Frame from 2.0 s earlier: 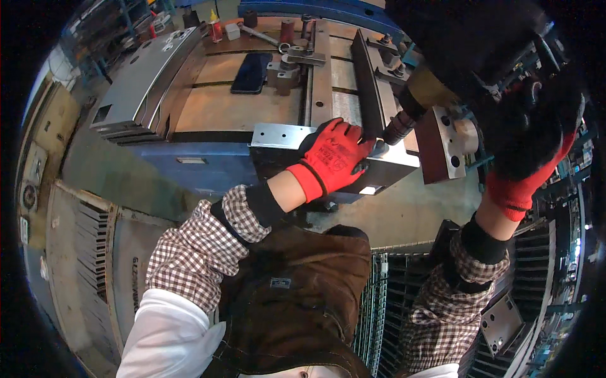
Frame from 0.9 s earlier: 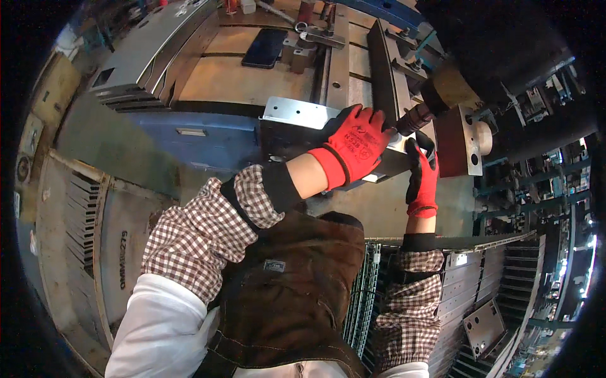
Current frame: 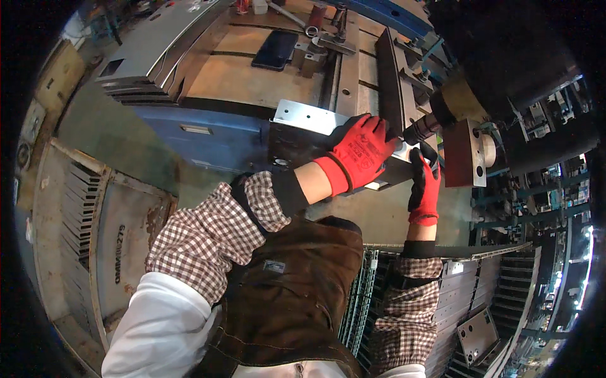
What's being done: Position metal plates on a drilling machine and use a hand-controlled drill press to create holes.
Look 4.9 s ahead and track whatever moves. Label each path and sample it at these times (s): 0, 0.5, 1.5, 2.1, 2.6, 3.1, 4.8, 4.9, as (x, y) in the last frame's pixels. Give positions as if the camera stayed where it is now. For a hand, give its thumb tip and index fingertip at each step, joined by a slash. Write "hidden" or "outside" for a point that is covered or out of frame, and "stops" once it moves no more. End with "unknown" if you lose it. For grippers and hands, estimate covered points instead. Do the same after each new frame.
drill head with black motor and chuck: (471, 94) (471, 94) (477, 91) (503, 68) (485, 38) (411, 29) (376, 46) (380, 50)
right hand: (416, 152)/(418, 144) (533, 180)/(533, 152) (527, 129)/(561, 111) unknown

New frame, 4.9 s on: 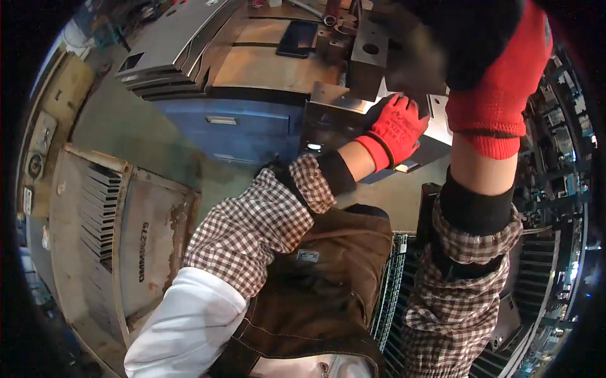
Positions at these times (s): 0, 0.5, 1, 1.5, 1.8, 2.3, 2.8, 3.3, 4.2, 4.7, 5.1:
drill head with black motor and chuck: (412, 30) (412, 29) (412, 29) (395, 28) (402, 29) (402, 29) (402, 29) (402, 29) (402, 29) (407, 24) (410, 23)

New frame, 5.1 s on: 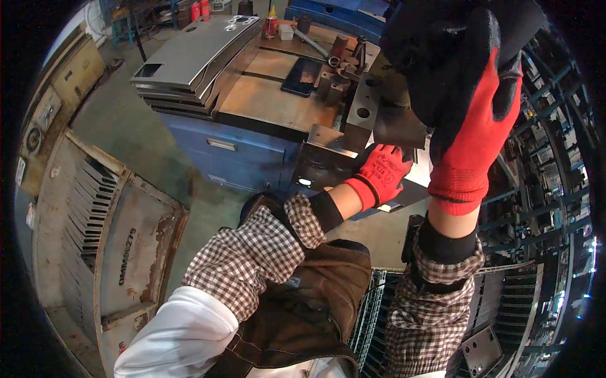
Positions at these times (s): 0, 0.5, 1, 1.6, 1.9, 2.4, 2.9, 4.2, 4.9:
bent metal plate with holes: (360, 175) (360, 175) (360, 175) (390, 196) (401, 204) (377, 172) (366, 167) (358, 172) (358, 172)
drill head with black motor and chuck: (400, 76) (397, 73) (419, 25) (441, 3) (441, 3) (441, 3) (441, 3) (443, 11) (390, 70)
left hand: (396, 186)/(399, 165) (393, 186)/(397, 166) (388, 183)/(398, 155) (394, 207)/(413, 167) (333, 207)/(334, 170) (329, 191)/(344, 189) (385, 210)/(404, 166) (388, 183)/(397, 147) (387, 184)/(393, 154)
right hand: (482, 67)/(483, 40) (455, 67)/(484, 31) unknown

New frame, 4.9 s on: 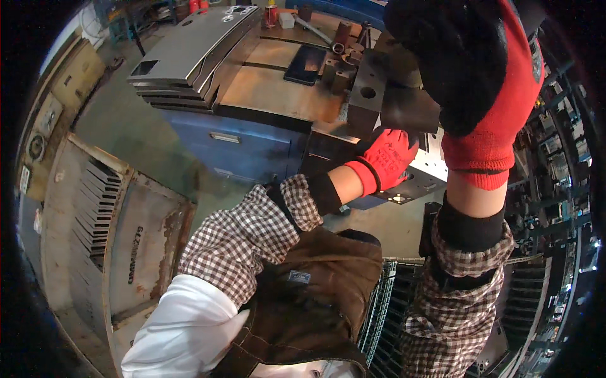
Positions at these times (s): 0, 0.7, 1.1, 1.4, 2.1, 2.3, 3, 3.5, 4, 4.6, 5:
drill head with black motor and chuck: (409, 59) (410, 61) (404, 64) (401, 66) (415, 71) (417, 73) (414, 70) (405, 68) stops
right hand: (478, 12)/outside (461, 13)/outside unknown

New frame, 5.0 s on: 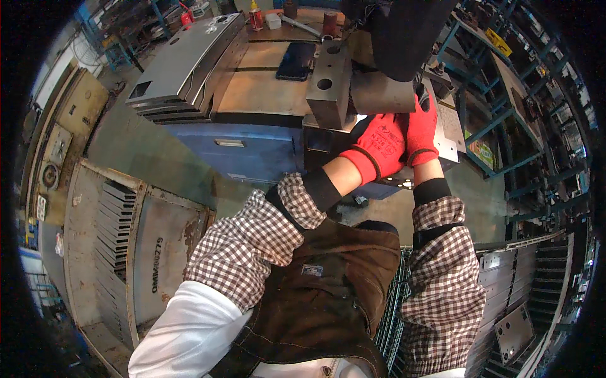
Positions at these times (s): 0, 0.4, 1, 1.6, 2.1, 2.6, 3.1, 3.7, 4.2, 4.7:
drill head with black motor and chuck: (374, 45) (374, 45) (374, 40) (379, 41) (381, 40) (379, 34) outside (487, 26) (495, 45) (475, 66)
right hand: (406, 88)/(410, 85) (420, 89)/(418, 85) (426, 17)/outside outside outside unknown

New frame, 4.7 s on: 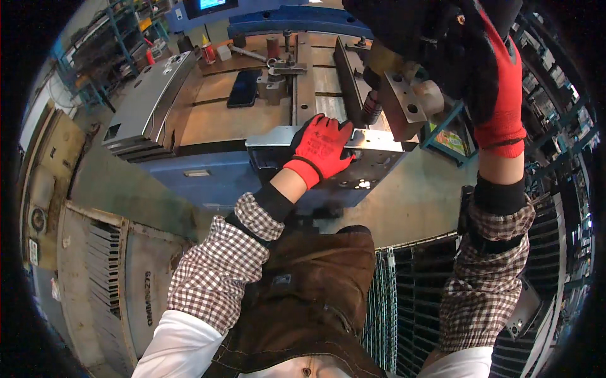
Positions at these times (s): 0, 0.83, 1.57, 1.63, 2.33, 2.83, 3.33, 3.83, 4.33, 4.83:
drill head with black motor and chuck: (394, 55) (398, 61) (394, 65) (392, 65) (398, 65) (398, 57) (406, 60) (414, 63) (414, 63) (417, 59)
left hand: (348, 156)/(348, 126) (349, 157)/(349, 126) (349, 157)/(349, 125) (349, 156)/(348, 126) (349, 157)/(350, 125) (348, 157)/(350, 126) (359, 156)/(360, 123) (358, 156)/(361, 122) (359, 155)/(361, 122) (363, 156)/(363, 122)
right hand: (464, 38)/(456, 12) (477, 48)/(467, 25) (460, 45)/(458, 6) (457, 49)/(457, 8) (451, 48)/(463, 7) (438, 47)/(456, 4) unknown

